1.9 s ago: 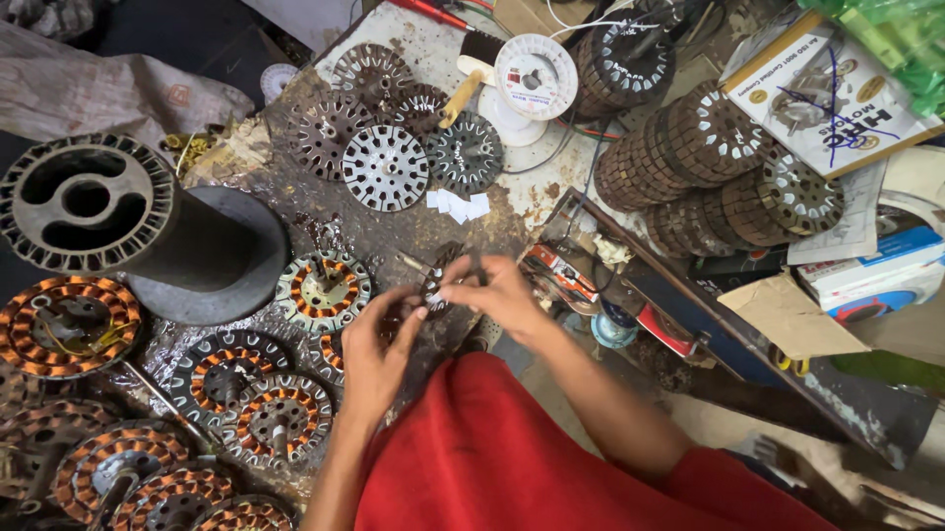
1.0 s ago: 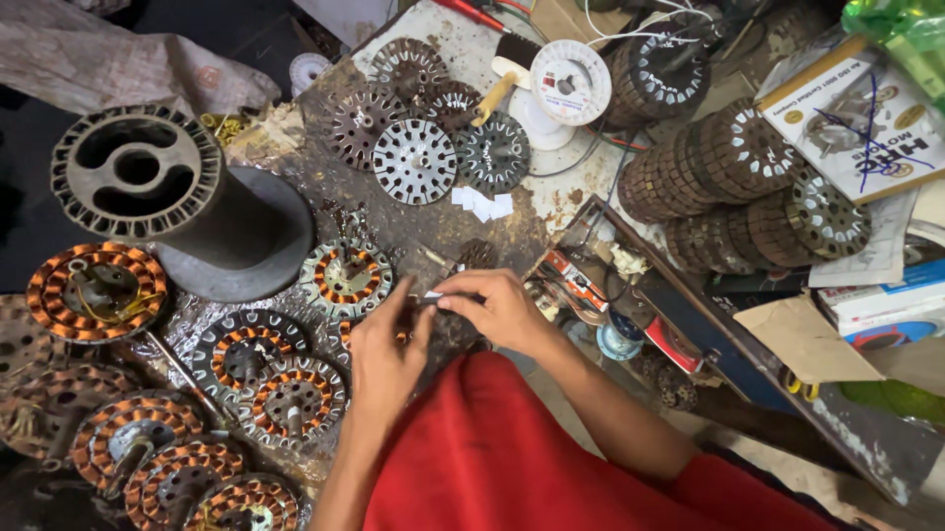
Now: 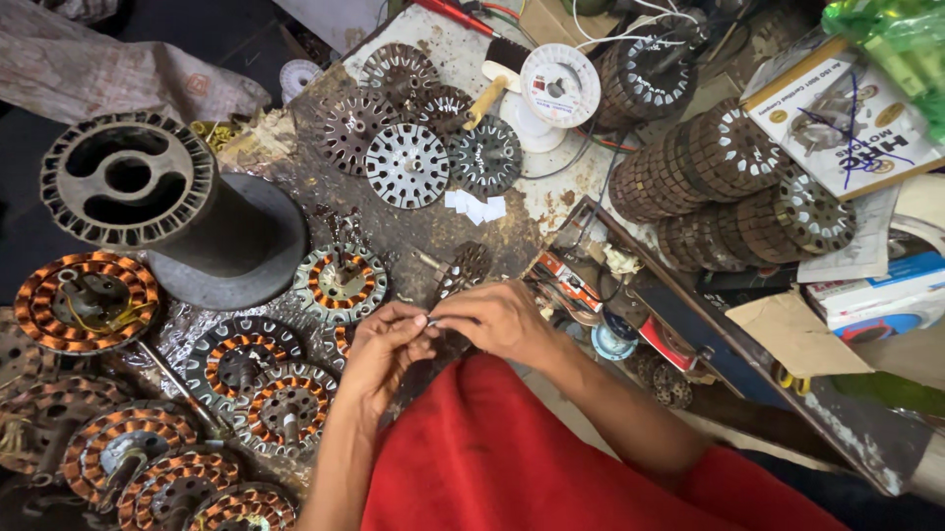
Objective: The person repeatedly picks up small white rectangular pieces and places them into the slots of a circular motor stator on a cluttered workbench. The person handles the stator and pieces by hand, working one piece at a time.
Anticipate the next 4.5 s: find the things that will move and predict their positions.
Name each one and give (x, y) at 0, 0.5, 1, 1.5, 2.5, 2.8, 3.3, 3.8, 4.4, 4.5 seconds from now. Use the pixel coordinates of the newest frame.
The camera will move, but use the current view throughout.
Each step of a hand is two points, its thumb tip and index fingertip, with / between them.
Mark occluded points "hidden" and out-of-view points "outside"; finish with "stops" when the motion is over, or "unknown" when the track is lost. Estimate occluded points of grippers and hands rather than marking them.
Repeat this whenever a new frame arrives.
small dark stator with shaft: (464, 271) (464, 271) (465, 275) (457, 274) (452, 275) (469, 227) stops
short dark metal rod: (447, 320) (484, 312) (499, 276) (487, 266) (483, 242) (518, 218) (488, 199) (501, 203) (515, 196) (514, 196)
small white paper piece: (428, 320) (456, 319) (475, 273) (463, 262) (456, 272) hidden hidden hidden hidden hidden
left hand: (422, 317)/(424, 315) (453, 324)/(455, 320) (441, 278)/(428, 262) (439, 276)/(433, 258) (430, 282)/(425, 264) (433, 284)/(419, 261) (433, 287)/(418, 259) (430, 288)/(420, 263) stops
right hand: (442, 322)/(438, 309) (468, 324)/(464, 312) (480, 281)/(484, 273) (469, 265)/(474, 252) (466, 263)/(472, 234) (507, 223)/(520, 210) (473, 208)/(489, 192) (491, 206)/(500, 203) (501, 202)/(508, 201) (500, 202)/(508, 202)

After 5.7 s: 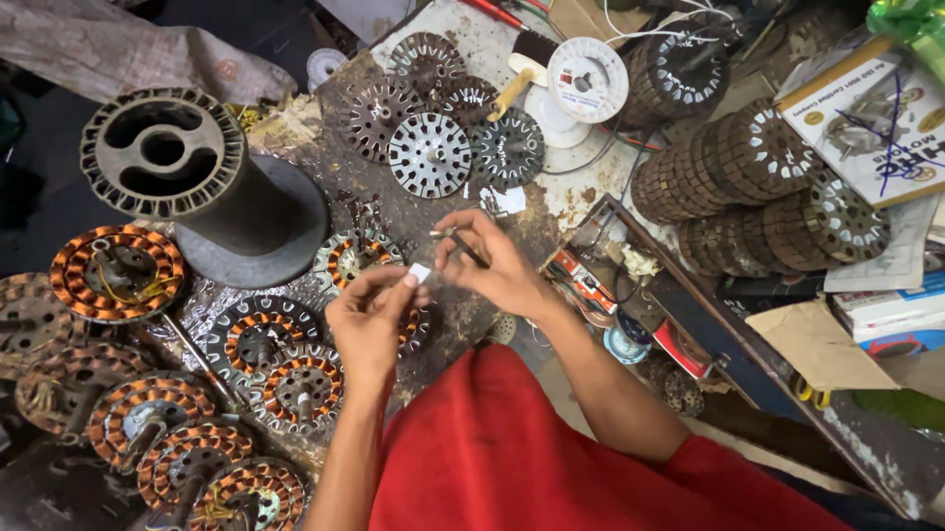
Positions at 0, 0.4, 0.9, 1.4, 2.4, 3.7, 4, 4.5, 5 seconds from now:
small dark stator with shaft: (487, 211) (487, 211) (487, 211) (487, 211) (487, 211) (444, 266) (446, 270) (455, 269) (455, 273)
short dark metal rod: (467, 249) (437, 273) (441, 282) (453, 300) (553, 347) (511, 293) (485, 269) (472, 274) (476, 262)
small white paper piece: (418, 273) (404, 275) (414, 288) (429, 304) (533, 338) (489, 285) (462, 265) (459, 267) (450, 276)
left hand: (410, 279)/(409, 270) (398, 285)/(392, 268) (413, 290)/(401, 286) (427, 304)/(423, 306) (533, 337)/(536, 332) (446, 250)/(438, 246) (442, 261)/(440, 257) (441, 281)/(440, 267) (437, 288)/(435, 271)
right hand: (446, 264)/(439, 236) (427, 282)/(411, 268) (428, 292)/(424, 280) (438, 312)/(440, 299) (532, 346)/(535, 335) (493, 291)/(496, 287) (464, 270)/(470, 259) (464, 279)/(465, 258) (462, 282)/(466, 259)

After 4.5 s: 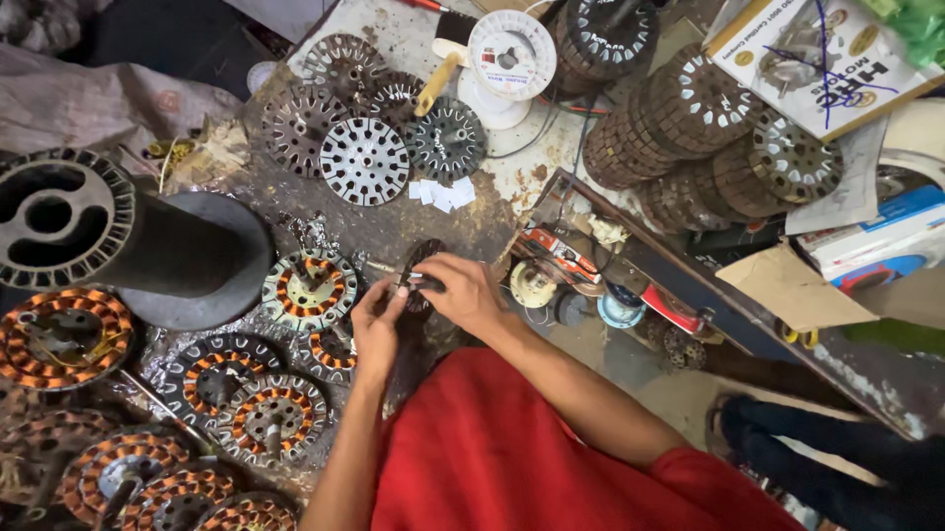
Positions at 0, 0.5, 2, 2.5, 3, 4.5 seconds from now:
small dark stator with shaft: (422, 274) (419, 279) (408, 262) (407, 267) (377, 237) (377, 237)
short dark metal rod: (430, 282) (432, 268) (452, 261) (463, 247) (472, 256) (438, 303)
small white paper piece: hidden hidden (429, 268) (446, 266) (453, 267) (411, 304)
left hand: (404, 291)/(403, 277) (403, 298)/(400, 280) (403, 289)/(390, 266) (404, 305)/(392, 288) (413, 300)/(380, 265) (405, 309)/(406, 299)
right hand: (423, 288)/(420, 267) (421, 291)/(422, 267) (440, 267)/(440, 261) (446, 262)/(443, 261) (455, 261)/(452, 259) (431, 308)/(418, 300)

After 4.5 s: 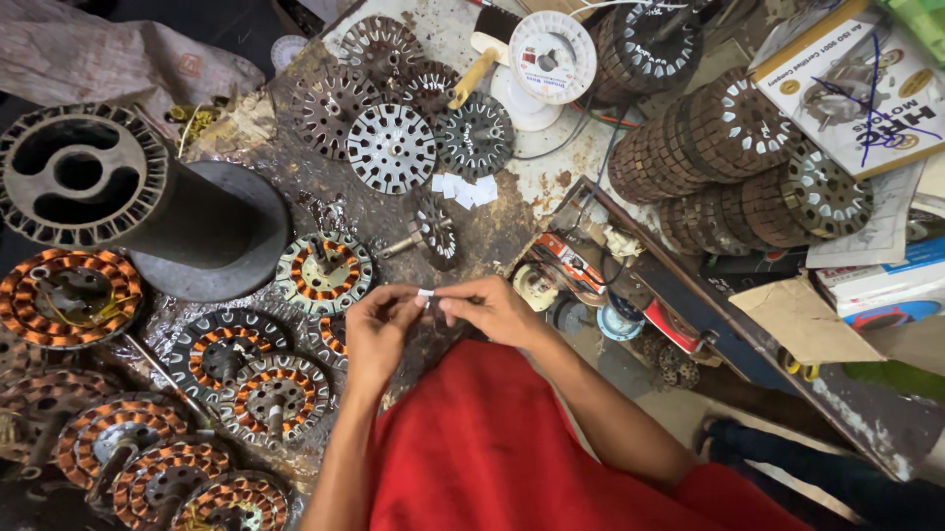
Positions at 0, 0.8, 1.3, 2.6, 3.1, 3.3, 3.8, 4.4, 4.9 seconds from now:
small dark stator with shaft: (436, 235) (436, 235) (436, 235) (457, 247) (440, 253) stops
short dark metal rod: (452, 298) (448, 321) (465, 309) (477, 254) (452, 243) (449, 240) (456, 216) (505, 193) (490, 182)
small white paper piece: (425, 296) (432, 319) (438, 311) (451, 249) (434, 242) hidden hidden hidden hidden
left hand: (419, 301)/(421, 291) (423, 317)/(420, 316) (435, 311)/(434, 315) (428, 266)/(414, 244) (429, 272)/(414, 247) (429, 275)/(414, 251) (424, 276)/(410, 253) (429, 274)/(405, 239) (404, 274)/(385, 246)
right hand: (445, 303)/(432, 293) (442, 322)/(434, 308) (449, 315)/(445, 304) (459, 256)/(462, 244) (442, 248)/(439, 231) (437, 251)/(435, 224) (438, 251)/(438, 209) (491, 200)/(498, 187) (478, 190)/(489, 172)

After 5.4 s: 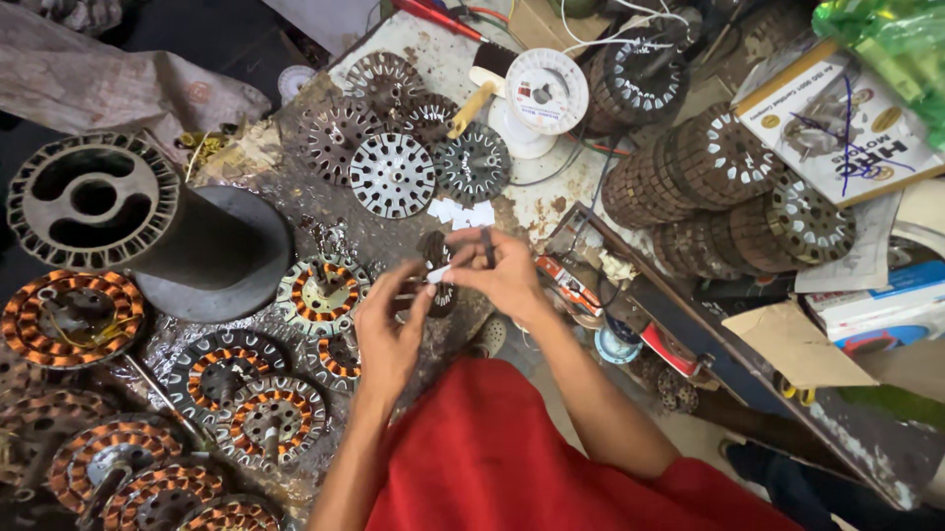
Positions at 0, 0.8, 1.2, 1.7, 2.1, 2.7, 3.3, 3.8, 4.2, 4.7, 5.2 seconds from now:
small dark stator with shaft: (436, 270) (436, 270) (436, 270) (436, 270) (440, 272) (437, 279) (443, 289) (446, 269) stops
short dark metal rod: (487, 248) (450, 298) (461, 303) (473, 309) (482, 280) (456, 265) (460, 255) (477, 234) (475, 219) (477, 210) (459, 278)
small white paper piece: (439, 274) (432, 299) (428, 316) (447, 313) (454, 285) (431, 263) (432, 281) hidden hidden hidden hidden
small white paper piece: hidden hidden hidden hidden hidden hidden hidden hidden hidden (461, 209) (428, 289)
left hand: (429, 291)/(419, 268) (425, 312)/(427, 297) (423, 308)/(423, 306) (441, 312)/(444, 308) (425, 278)/(412, 272) (419, 289)/(405, 266) (414, 310)/(402, 285) (416, 310)/(406, 286) (414, 298)/(408, 278) (413, 295)/(404, 275) (418, 300)/(411, 287)
right hand: (450, 276)/(450, 245) (443, 314)/(438, 299) (441, 318)/(436, 306) (455, 316)/(453, 300) (458, 289)/(455, 280) (437, 266)/(437, 254) (440, 290)/(434, 239) (460, 251)/(462, 230) (463, 227)/(469, 213) (464, 215)/(472, 207) (438, 292)/(430, 273)

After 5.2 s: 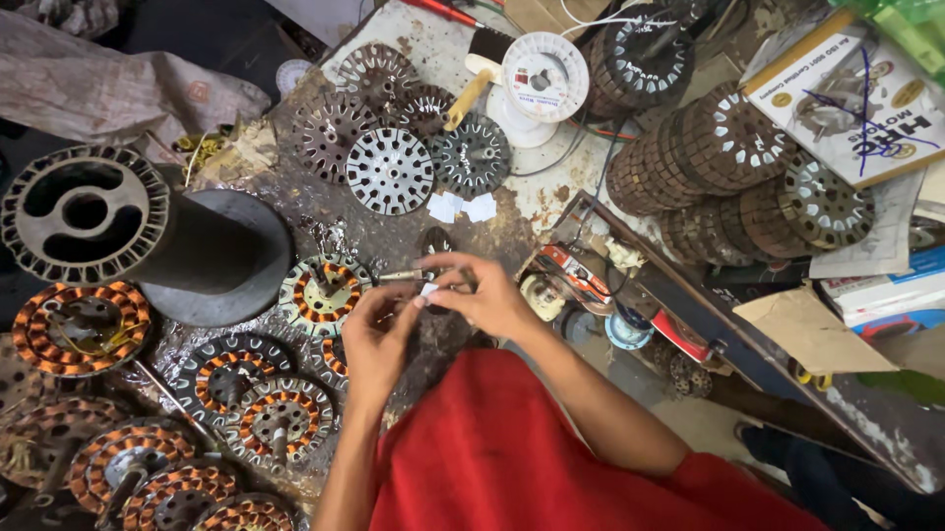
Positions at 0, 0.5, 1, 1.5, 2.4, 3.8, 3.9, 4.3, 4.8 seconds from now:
small dark stator with shaft: (439, 263) (439, 263) (439, 263) (439, 263) (439, 263) (450, 289) (449, 291) (449, 290) (440, 301)
short dark metal rod: (459, 277) (442, 284) (425, 305) (439, 316) (456, 315) (472, 262) (468, 269) (460, 268) (458, 266)
small white paper piece: (428, 291) (404, 293) (415, 303) (419, 326) (433, 316) (451, 266) (444, 271) (439, 269) (435, 282)
left hand: (417, 302)/(410, 289) (397, 302)/(398, 299) (410, 315)/(407, 307) (412, 318)/(414, 318) (422, 317)/(426, 314) (420, 295)/(405, 271) (426, 294)/(408, 267) (423, 294)/(411, 272) (417, 310)/(408, 283)
right hand: (438, 293)/(430, 273) (433, 287)/(421, 293) (430, 313)/(420, 293) (427, 325)/(426, 315) (441, 330)/(444, 305) (456, 273)/(457, 262) (451, 277)/(452, 266) (443, 273)/(450, 262) (441, 295)/(454, 255)

